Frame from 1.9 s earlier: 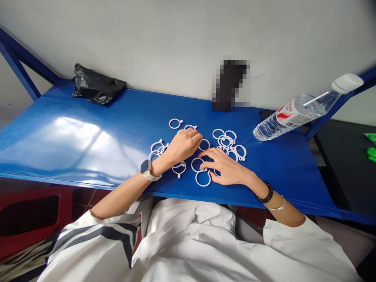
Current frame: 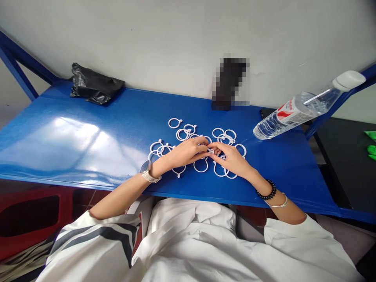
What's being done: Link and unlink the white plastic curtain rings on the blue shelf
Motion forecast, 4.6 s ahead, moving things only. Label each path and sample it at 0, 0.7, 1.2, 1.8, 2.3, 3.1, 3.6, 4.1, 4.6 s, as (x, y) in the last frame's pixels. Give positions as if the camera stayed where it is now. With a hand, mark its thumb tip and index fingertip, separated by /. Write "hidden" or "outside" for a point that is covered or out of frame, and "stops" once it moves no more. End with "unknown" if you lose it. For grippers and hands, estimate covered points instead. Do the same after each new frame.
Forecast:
white plastic curtain ring: (200, 165) (200, 165) (200, 165) (200, 165) (203, 149) (206, 150) (206, 151) (206, 149) (201, 142)
left hand: (210, 154)/(209, 154) (211, 156)/(209, 157) (213, 161)/(210, 159) (206, 143)/(202, 143) (213, 157)/(207, 148) (214, 157)/(209, 147) (214, 157)/(207, 150) (213, 155)/(206, 148) (204, 145)/(205, 137)
right hand: (209, 154)/(206, 149) (211, 151)/(210, 148) (212, 150)/(212, 153) (206, 161)/(198, 157) (210, 151)/(210, 152) (213, 148)/(215, 152) (214, 149)/(216, 154) (214, 148)/(212, 151) (216, 146)/(212, 143)

